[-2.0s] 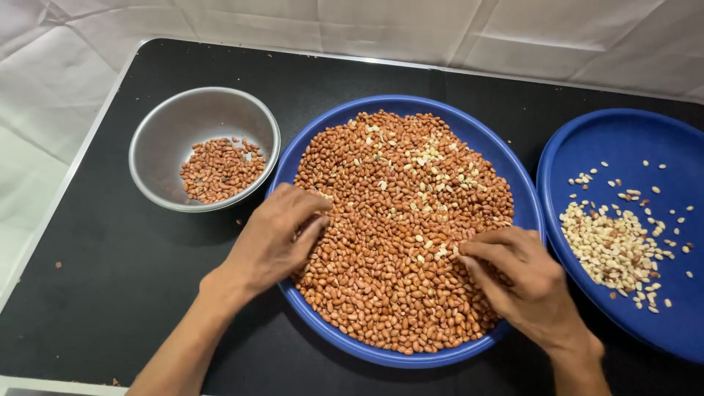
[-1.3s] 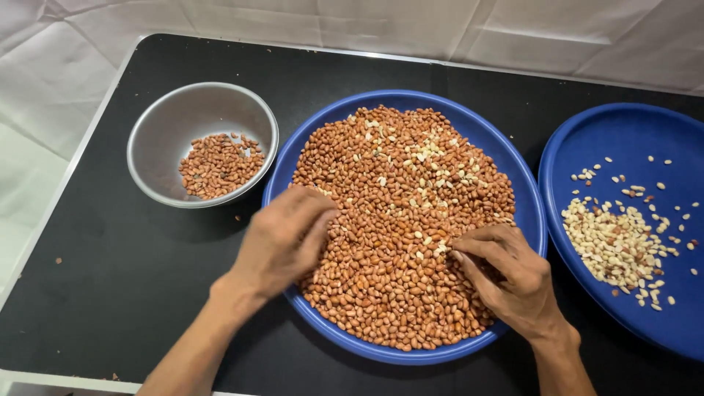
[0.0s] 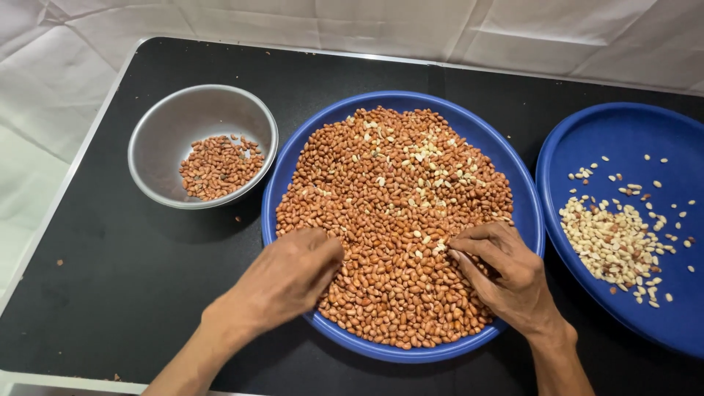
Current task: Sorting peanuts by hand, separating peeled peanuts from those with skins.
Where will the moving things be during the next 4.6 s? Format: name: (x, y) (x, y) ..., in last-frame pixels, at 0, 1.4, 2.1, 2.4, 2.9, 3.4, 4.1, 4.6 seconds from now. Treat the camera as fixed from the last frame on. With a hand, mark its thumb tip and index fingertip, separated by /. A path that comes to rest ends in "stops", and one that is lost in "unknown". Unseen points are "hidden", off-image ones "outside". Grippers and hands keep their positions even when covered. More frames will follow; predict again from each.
pale peeled peanut: hidden hidden (388, 251) hidden hidden hidden (483, 225) hidden
left hand: (336, 260)/(328, 264) (422, 289)/(424, 286) (336, 231)/(344, 230) (341, 236)/(350, 233) (340, 237)/(348, 232) stops
right hand: (453, 255)/(451, 243) (449, 258)/(446, 243) (399, 257)/(393, 243) (393, 255)/(387, 255) (385, 255)/(384, 255) (368, 258)/(363, 255) (482, 242)/(484, 224) (431, 249)/(429, 242)

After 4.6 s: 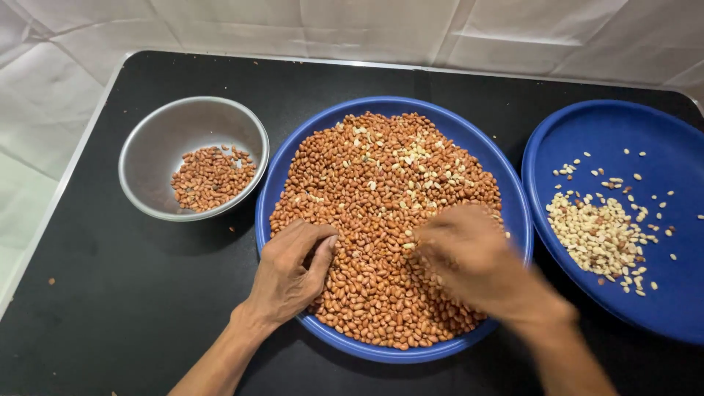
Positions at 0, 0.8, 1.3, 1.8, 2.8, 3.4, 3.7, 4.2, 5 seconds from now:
pale peeled peanut: (409, 246) (394, 237) hidden hidden hidden hidden hidden hidden hidden
left hand: (334, 240)/(336, 236) (333, 241)/(342, 237) (332, 241)/(339, 236) (338, 246)/(345, 242) (336, 257)/(334, 262) (317, 239)/(323, 235) (275, 203)/(277, 187) (378, 287)/(367, 289) (330, 227)/(325, 219)
right hand: (423, 249)/(420, 242) (398, 238)/(399, 236) (362, 253)/(356, 249) (420, 240)/(415, 238) (478, 247)/(477, 240) (470, 253)/(470, 244) (472, 252)/(470, 245) (469, 253)/(468, 245) (425, 255)/(426, 247)

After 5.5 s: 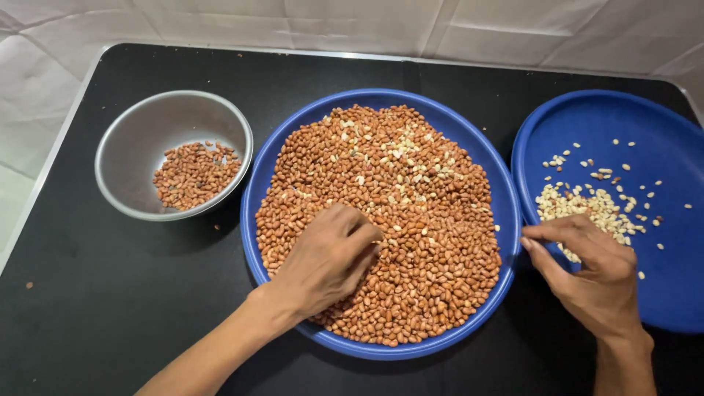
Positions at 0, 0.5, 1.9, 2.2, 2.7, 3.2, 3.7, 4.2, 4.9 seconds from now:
pale peeled peanut: hidden (486, 254) (611, 245) hidden hidden hidden hidden hidden hidden
pale peeled peanut: hidden hidden hidden hidden (409, 264) (446, 263) hidden hidden hidden
left hand: (378, 246)/(375, 238) (387, 246)/(384, 244) (380, 232)/(377, 239) (388, 235)/(385, 244) (407, 260)/(400, 267) (399, 269)/(397, 268) (405, 285)/(397, 288) (326, 227)/(331, 223) (361, 233)/(358, 225)
right hand: (527, 238)/(525, 233) (486, 259)/(486, 247) (606, 248)/(613, 240) (575, 233)/(585, 222) (406, 270)/(412, 255) (447, 267)/(451, 264) (614, 235)/(617, 236) (481, 244)/(478, 230) (454, 237)/(448, 225)

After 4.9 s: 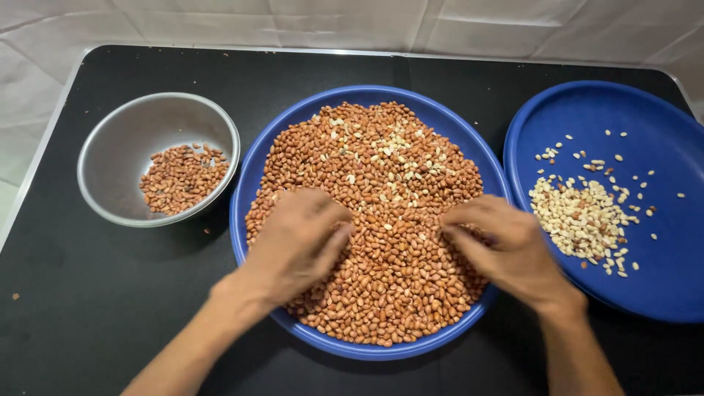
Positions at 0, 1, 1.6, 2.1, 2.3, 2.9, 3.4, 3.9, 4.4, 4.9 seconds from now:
pale peeled peanut: hidden hidden hidden hidden hidden hidden (383, 239) (406, 241) (431, 243) (433, 253)
left hand: (351, 232)/(349, 224) (363, 228)/(361, 222) (346, 232)/(343, 228) (342, 236)/(343, 230) (340, 231)/(339, 224) (413, 272)/(406, 259) (334, 255)/(332, 249) (310, 219)/(320, 213) stops
right hand: (446, 234)/(439, 221) (426, 241)/(424, 239) (498, 209)/(494, 197) (388, 234)/(384, 230) (453, 231)/(454, 217) (567, 219)/(570, 214) (582, 219)/(589, 217) (387, 243)/(387, 242) (435, 241)/(426, 236) (440, 261)/(440, 232)

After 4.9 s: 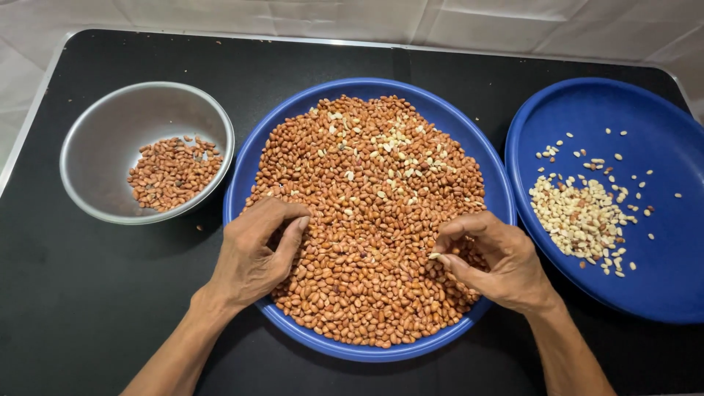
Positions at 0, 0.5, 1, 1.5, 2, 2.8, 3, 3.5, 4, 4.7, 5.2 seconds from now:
left hand: (306, 219)/(315, 215) (304, 219)/(310, 216) (306, 223)/(312, 217) (307, 224)/(312, 219) (307, 218)/(316, 217) (367, 267)/(365, 232) (404, 280)/(398, 239) (366, 219)/(370, 198) (310, 215)/(311, 210) (359, 249)/(356, 244) (340, 238)/(350, 231)
right hand: (441, 263)/(442, 234) (593, 197)/(589, 184) (440, 257)/(436, 239) (436, 255)/(436, 251) (432, 242)/(427, 233) (429, 247)/(432, 241) (434, 244)/(437, 241) (483, 224)/(481, 217) (498, 220)/(493, 207) (433, 245)/(431, 238) (395, 253)/(371, 256)

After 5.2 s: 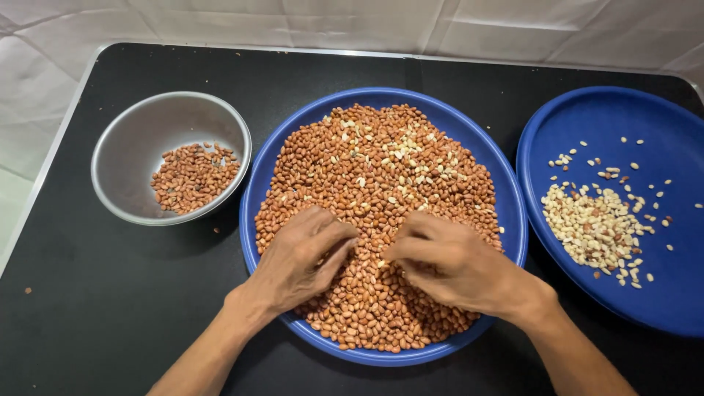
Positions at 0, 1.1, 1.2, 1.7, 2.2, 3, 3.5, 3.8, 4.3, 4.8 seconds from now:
left hand: (352, 243)/(362, 236) (316, 216)/(317, 213) (317, 217)/(319, 212) (315, 216)/(317, 213) (305, 205)/(311, 202) (308, 211)/(312, 207) (302, 200)/(306, 200) stops
right hand: (405, 259)/(382, 260) (570, 237)/(566, 234) (604, 233)/(604, 223) (426, 230)/(419, 216) (374, 232)/(367, 228) (435, 212)/(425, 198) (489, 211)/(476, 189) (342, 230)/(337, 221) (349, 215)/(343, 210) (329, 235)/(314, 227)

